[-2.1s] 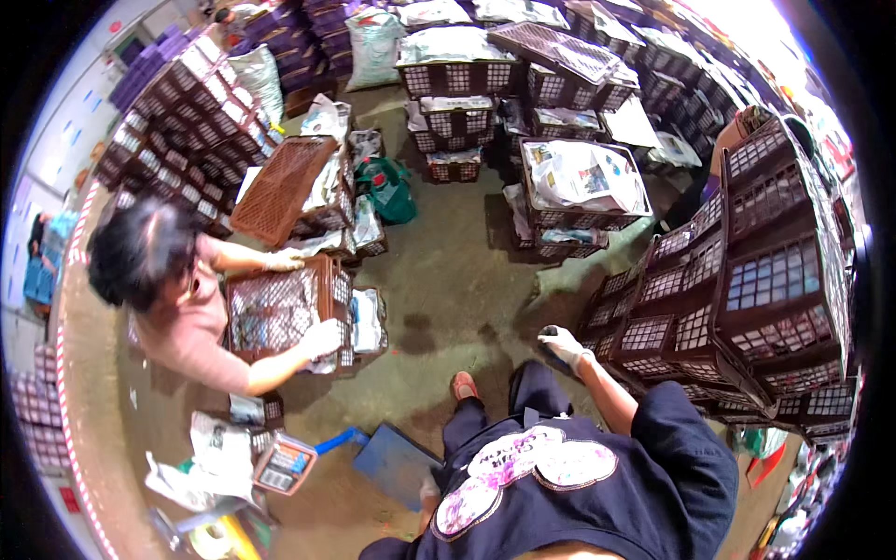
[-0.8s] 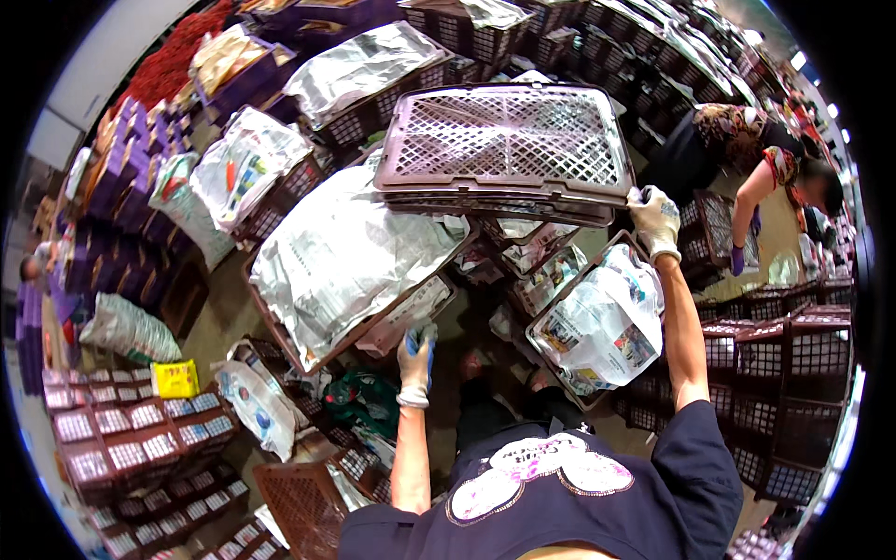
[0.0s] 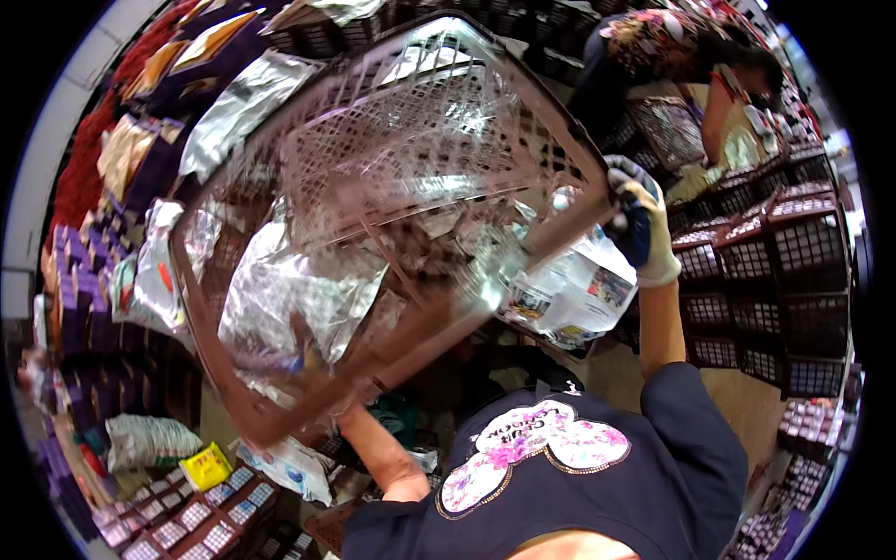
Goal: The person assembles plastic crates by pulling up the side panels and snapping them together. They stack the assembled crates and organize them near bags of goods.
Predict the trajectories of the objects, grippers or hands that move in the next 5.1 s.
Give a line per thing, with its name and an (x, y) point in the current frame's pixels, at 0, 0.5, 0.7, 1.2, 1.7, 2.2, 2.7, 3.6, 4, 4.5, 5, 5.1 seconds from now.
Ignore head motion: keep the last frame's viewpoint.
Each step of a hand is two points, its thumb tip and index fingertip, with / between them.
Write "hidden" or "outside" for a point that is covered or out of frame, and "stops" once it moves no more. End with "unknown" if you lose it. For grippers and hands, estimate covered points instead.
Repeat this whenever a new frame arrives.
brown plastic lattice crate lid: (392, 224) (580, 270) (589, 268) (580, 288) (556, 307) (571, 322) (597, 302) (599, 289) (593, 295) (583, 289) (574, 295) (574, 297)
left hand: (295, 323)/(252, 327) (485, 340)/(465, 317) (515, 321)/(506, 317) (528, 356)/(524, 358) (488, 395)/(483, 393) (493, 387)/(487, 386) (534, 354)/(523, 353) (551, 348)/(537, 354) (539, 351)/(530, 356) (530, 353)/(527, 356) (517, 365)/(516, 371) (518, 366)/(516, 372)
right hand: (623, 178)/(609, 166) (749, 218)/(725, 212) (694, 195)/(687, 184) (631, 199)/(631, 188) (620, 211)/(617, 193) (642, 231)/(640, 217) (653, 219)/(655, 205) (643, 199)/(649, 187) (639, 213)/(646, 196) (634, 208)/(642, 190) (624, 211)/(631, 189) (623, 212)/(631, 189)

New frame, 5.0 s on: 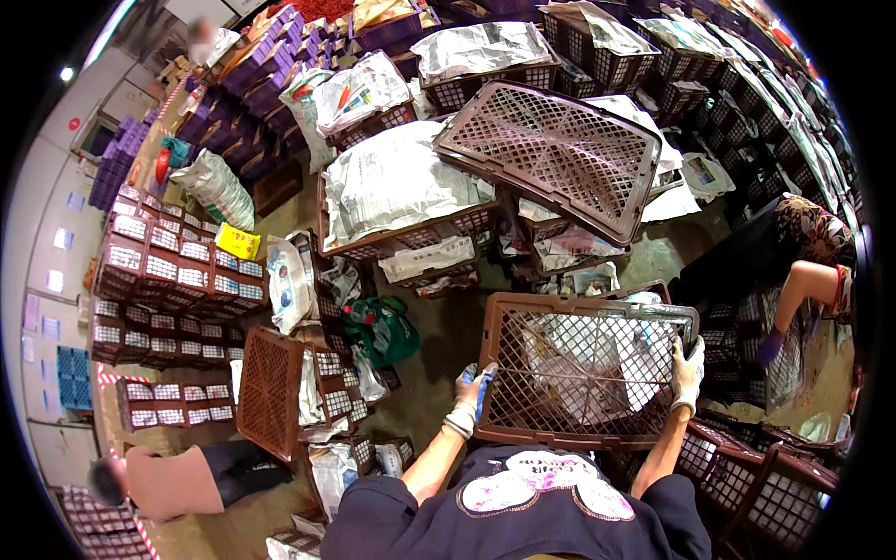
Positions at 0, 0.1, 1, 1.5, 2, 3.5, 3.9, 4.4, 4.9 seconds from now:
brown plastic lattice crate lid: (585, 372) (584, 373) (611, 400) (604, 362) (600, 355) (655, 384) (629, 369) (660, 374) (653, 369)
left hand: (494, 365)/(490, 370) (493, 365)/(489, 370) (531, 387)/(525, 385) (530, 392)/(518, 384) (533, 384)/(513, 372) (576, 414)/(561, 398) (550, 404)/(528, 384) (579, 407)/(559, 374) (578, 404)/(552, 370)
right hand: (678, 342)/(700, 335) (676, 342)/(699, 334) (703, 375)/(717, 371) (678, 309)/(688, 304) (663, 310)/(674, 311) (738, 344)/(729, 340) (721, 337)/(721, 331) (746, 361)/(734, 357) (739, 358)/(730, 356)

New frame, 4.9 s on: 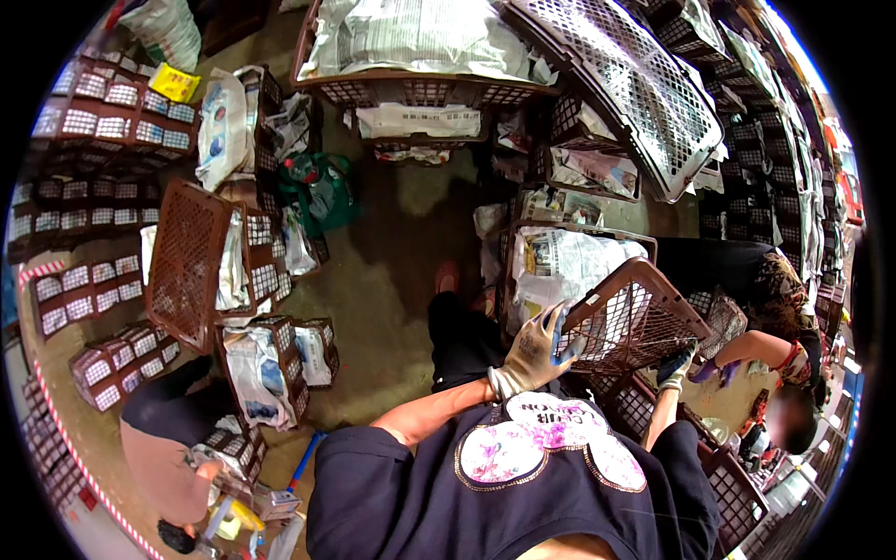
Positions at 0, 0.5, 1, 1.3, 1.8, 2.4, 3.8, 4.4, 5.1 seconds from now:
brown plastic lattice crate lid: (630, 322) (621, 326) (627, 339) (618, 340) (598, 365) (622, 363) (597, 335) (587, 323) (581, 317)
left hand: (581, 346)/(563, 300) (577, 341)/(563, 301) (590, 356)/(581, 313) (582, 356)/(577, 317) (564, 373)/(567, 352) (567, 370)/(563, 345) (553, 329)/(548, 303) (539, 313)/(527, 290) (527, 314)/(508, 288)
right hand: (693, 342)/(681, 334) (678, 352)/(668, 340) (669, 370)/(660, 357) (665, 372)/(656, 358) (647, 384)/(645, 370) (686, 373)/(676, 358) (666, 359)/(663, 352) (659, 342)/(659, 338) (661, 335)/(659, 334)

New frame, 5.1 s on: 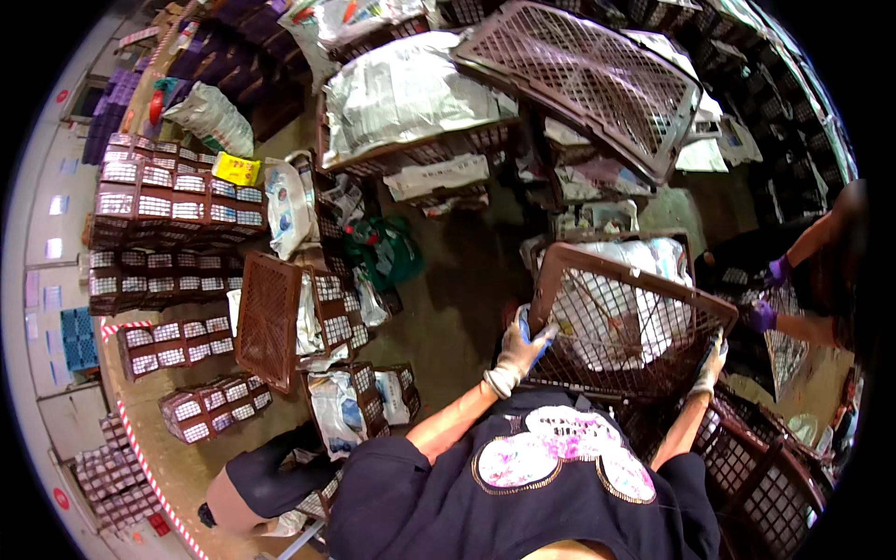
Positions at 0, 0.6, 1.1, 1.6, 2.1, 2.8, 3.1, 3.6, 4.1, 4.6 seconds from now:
brown plastic lattice crate lid: (626, 329) (629, 328) (621, 338) (628, 336) (643, 351) (613, 334) (617, 332) (605, 342) (609, 339) (603, 329)
left hand: (557, 329)/(538, 307) (554, 324)/(535, 304) (550, 324)/(535, 308) (562, 333)/(544, 312) (566, 364)/(554, 343) (530, 327)/(515, 320) (534, 315)/(522, 301) (530, 313)/(518, 298) (532, 312)/(517, 294) (523, 309)/(510, 291)
right hand: (721, 336)/(722, 336) (714, 338)/(716, 339) (711, 341)/(714, 344) (721, 352)/(717, 351) (734, 364)/(734, 353) (706, 322)/(719, 321) (704, 353)/(714, 352) (695, 364)/(704, 364) (697, 366)/(707, 368) (690, 354)/(701, 358)

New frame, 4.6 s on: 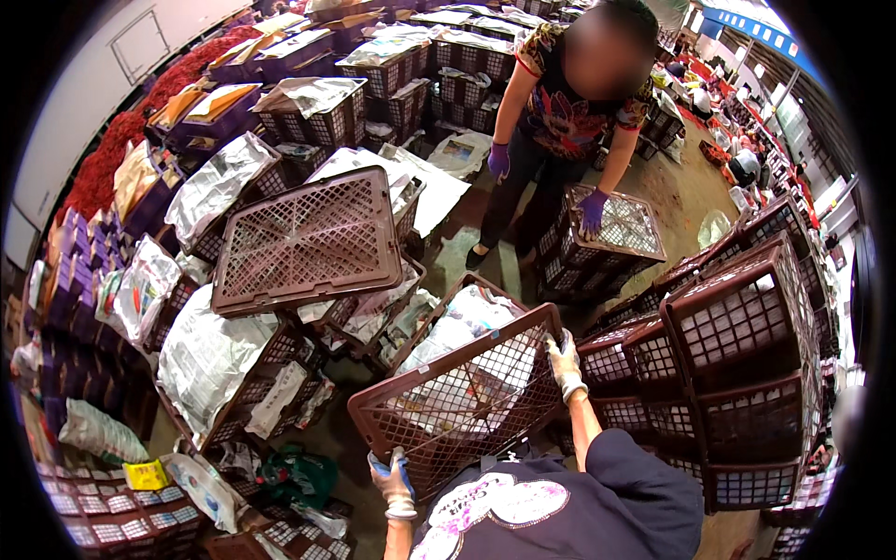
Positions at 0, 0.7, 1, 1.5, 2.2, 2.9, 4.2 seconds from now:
brown plastic lattice crate lid: (466, 403) (465, 412) (471, 416) (523, 428) (477, 435) (476, 437) (471, 366)
left hand: (398, 449)/(380, 445) (398, 455)/(382, 450) (406, 459)/(392, 455) (450, 481)/(435, 472) (391, 495)/(374, 484) (392, 479)/(379, 473) (439, 433)/(399, 438)
right hand: (549, 339)/(562, 329) (552, 346)/(563, 334) (566, 355)/(570, 346) (619, 362)/(608, 355) (576, 346)/(566, 346) (588, 364)/(585, 357) (485, 292)/(495, 289)

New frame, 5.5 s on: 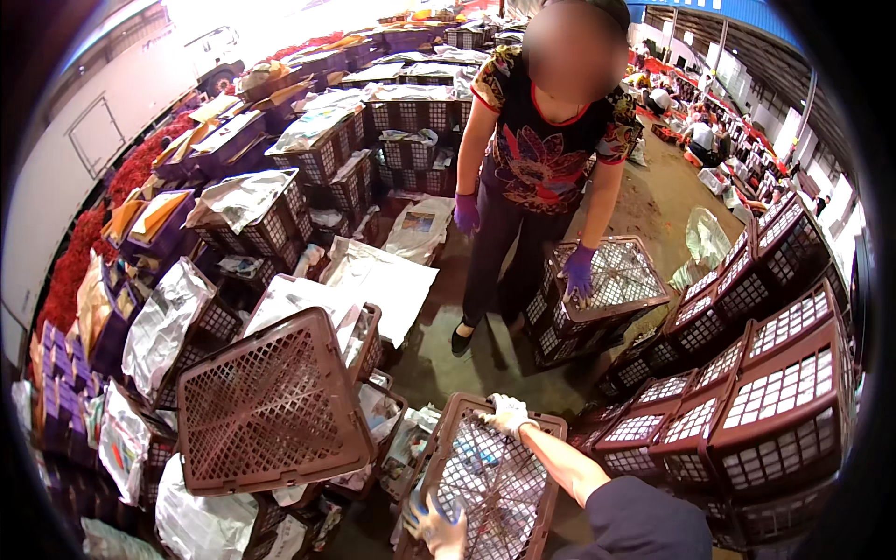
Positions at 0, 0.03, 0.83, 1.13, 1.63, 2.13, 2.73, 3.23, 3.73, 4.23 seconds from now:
brown plastic lattice crate lid: (484, 483) (485, 482) (488, 494) (483, 495) (484, 503) (489, 471) (480, 499) (478, 494) (468, 501) (478, 494)
left hand: (463, 502)/(433, 490) (463, 490)/(434, 478) (471, 391)/(450, 396) (468, 391)/(454, 397) (468, 388)/(453, 389) (471, 405)/(442, 394) (443, 449)/(426, 437) (428, 447)/(424, 453) (430, 506)/(403, 495) (424, 506)/(397, 494)
right hand: (478, 414)/(494, 398) (478, 415)/(494, 399) (487, 420)/(496, 400) (482, 419)/(492, 397) (488, 389)/(490, 394) (536, 372)/(530, 357) (459, 431)/(439, 411) (427, 434)/(439, 425) (426, 451)/(426, 433) (438, 467)/(419, 452)

